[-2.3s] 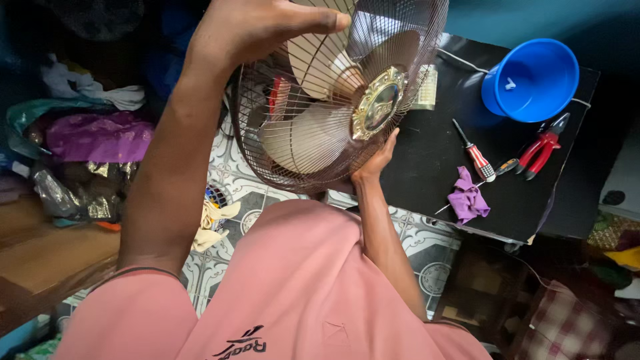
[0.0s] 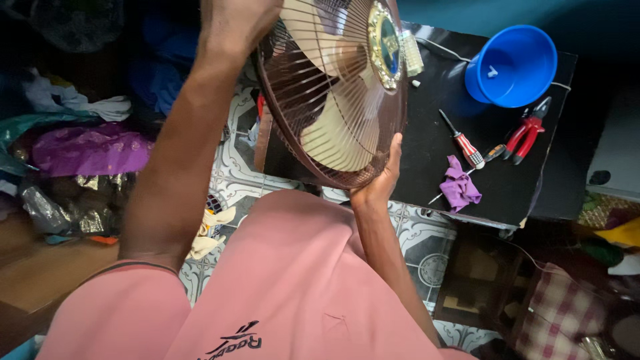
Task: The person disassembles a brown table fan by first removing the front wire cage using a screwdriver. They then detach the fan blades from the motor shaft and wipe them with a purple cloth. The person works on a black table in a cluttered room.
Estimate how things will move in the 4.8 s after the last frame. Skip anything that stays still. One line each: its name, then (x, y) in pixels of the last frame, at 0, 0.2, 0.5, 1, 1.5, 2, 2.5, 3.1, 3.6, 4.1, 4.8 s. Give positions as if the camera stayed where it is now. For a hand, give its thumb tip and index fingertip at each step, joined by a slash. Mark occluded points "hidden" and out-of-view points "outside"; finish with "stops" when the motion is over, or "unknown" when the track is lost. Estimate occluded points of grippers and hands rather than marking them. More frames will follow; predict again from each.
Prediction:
brown table fan: (332, 78) (332, 76) (334, 77) (343, 87) (362, 80) (421, 97) (418, 108) (409, 112) (392, 102) (374, 98) (404, 65)
right hand: (401, 138)/(381, 121) (403, 138)/(384, 121) (401, 141)/(380, 124) (404, 139)/(381, 124) (408, 140)/(381, 128) (422, 167)/(405, 144) (402, 170)/(396, 151) (388, 174)/(378, 161) (384, 158)/(366, 142) (384, 142)/(360, 133) (396, 138)/(370, 139)

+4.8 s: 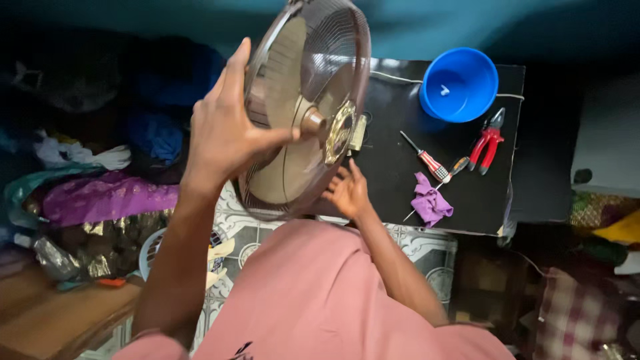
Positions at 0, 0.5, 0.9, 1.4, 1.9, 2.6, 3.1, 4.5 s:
brown table fan: (298, 112) (299, 99) (303, 89) (291, 101) (275, 131) (236, 133) (275, 87) (321, 114)
left hand: (295, 133)/(242, 40) (298, 86)/(245, 25) (301, 63)/(274, 9) (284, 106)/(265, 22) (260, 145)/(229, 82) (184, 151)/(164, 89) (231, 105)/(199, 52) (301, 146)/(285, 68)
right hand: (351, 161)/(329, 164) (351, 136)/(327, 139) (348, 138)/(324, 145) (357, 139)/(365, 112) (341, 175)/(344, 150) (343, 189)/(335, 182) (376, 204)/(385, 205) (399, 83)/(386, 66)

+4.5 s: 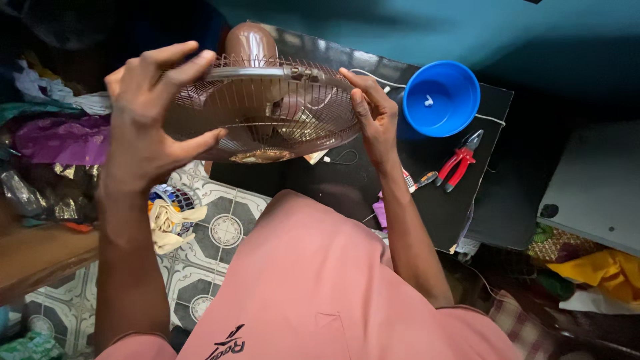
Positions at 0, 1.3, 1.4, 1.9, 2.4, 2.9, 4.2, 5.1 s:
brown table fan: (258, 110) (276, 94) (272, 96) (240, 101) (241, 106) (243, 111) (244, 102) (251, 99)
red and white striped screwdriver: (407, 179) (407, 179) (407, 179) (415, 153) (401, 90) (387, 78) stops
left hand: (227, 139)/(210, 56) (321, 80)/(279, 65) (323, 79)/(286, 65) (321, 71)/(292, 58) (314, 76)/(293, 65) (301, 78)/(297, 71) (306, 71)/(301, 65) (308, 72)/(305, 65)
right hand: (352, 93)/(344, 72) (411, 161)/(420, 154) (406, 171)/(419, 159) (419, 164)/(420, 154) (427, 98)/(421, 87) (418, 85)/(411, 66) (425, 58)/(405, 58) (430, 75)/(417, 56)

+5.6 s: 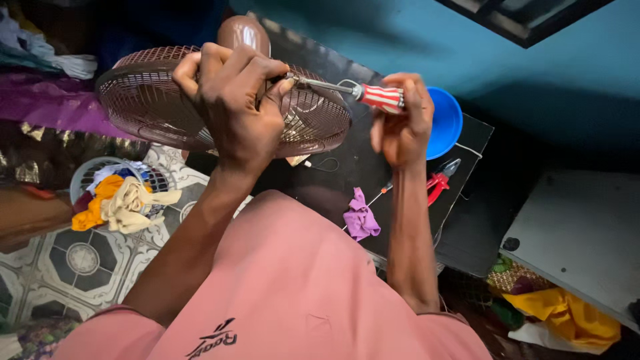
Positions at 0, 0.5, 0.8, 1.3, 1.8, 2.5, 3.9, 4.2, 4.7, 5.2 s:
red and white striped screwdriver: (366, 94) (362, 95) (358, 94) (369, 84) (364, 84) (380, 88) (381, 94) (385, 100) (391, 101) (375, 103)
right hand: (416, 86)/(389, 83) (407, 93)/(377, 92) (401, 92)/(377, 91) (405, 103)/(394, 84) (410, 89)/(387, 88) (418, 96)/(406, 89) (418, 97)/(405, 81) (414, 103)/(407, 81) (426, 89)/(413, 77) (413, 99)/(401, 79)

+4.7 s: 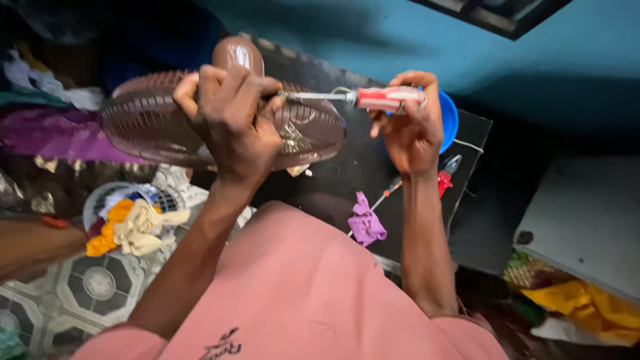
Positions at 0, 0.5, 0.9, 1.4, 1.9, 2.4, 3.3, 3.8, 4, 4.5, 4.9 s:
brown table fan: (224, 117) (212, 115) (216, 115) (221, 121) (222, 121) (207, 131) (195, 140) (192, 140) (183, 144) (190, 160) (168, 160)
red and white striped screwdriver: (364, 98) (361, 101) (360, 110) (380, 175) (373, 193) (369, 192) (380, 199) stops
left hand: (278, 96)/(274, 91) (276, 91)/(273, 85) (293, 99)/(282, 77) (219, 104)/(203, 88) (208, 95)/(173, 66) (184, 96)/(146, 81) (113, 156)/(73, 106) (92, 179)/(92, 106) (50, 159)/(105, 109) (166, 85)/(181, 63) (154, 102)/(173, 110)
right hand: (411, 85)/(398, 74) (399, 96)/(387, 77) (398, 99)/(373, 88) (399, 178)/(391, 176) (376, 205)/(380, 202) (372, 199)/(384, 199) (252, 173)/(235, 159) (281, 184)/(280, 193) (286, 176)/(281, 181) (284, 174)/(281, 163) (285, 179)/(280, 185)

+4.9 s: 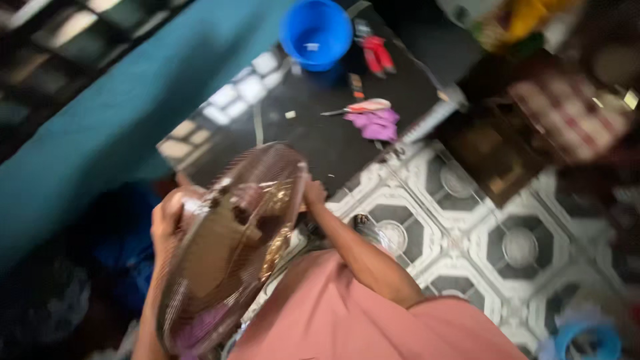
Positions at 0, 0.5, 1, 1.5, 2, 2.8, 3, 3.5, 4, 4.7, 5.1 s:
brown table fan: (232, 245) (323, 237) (527, 271) (634, 250) outside outside (591, 245) (592, 204) (537, 126) (526, 105) (528, 106)
white power cord: (258, 125) (258, 125) (258, 125) (258, 125) (258, 125) (258, 125) (258, 125) (258, 125) (397, 73) (401, 46) outside
left hand: (178, 202)/(193, 199) (291, 193)/(286, 205) (582, 227)/(545, 188) outside outside outside (550, 192)/(592, 195) (493, 190)/(525, 190) (458, 148)/(490, 139) (446, 131)/(475, 121) (455, 123)/(484, 114)
right hand: (303, 171)/(307, 182) (393, 216)/(380, 206) (573, 243)/(541, 235) outside/(623, 223) outside (608, 184)/(598, 191) (556, 176)/(551, 183) (472, 98)/(472, 100) (399, 85)/(398, 78) outside outside

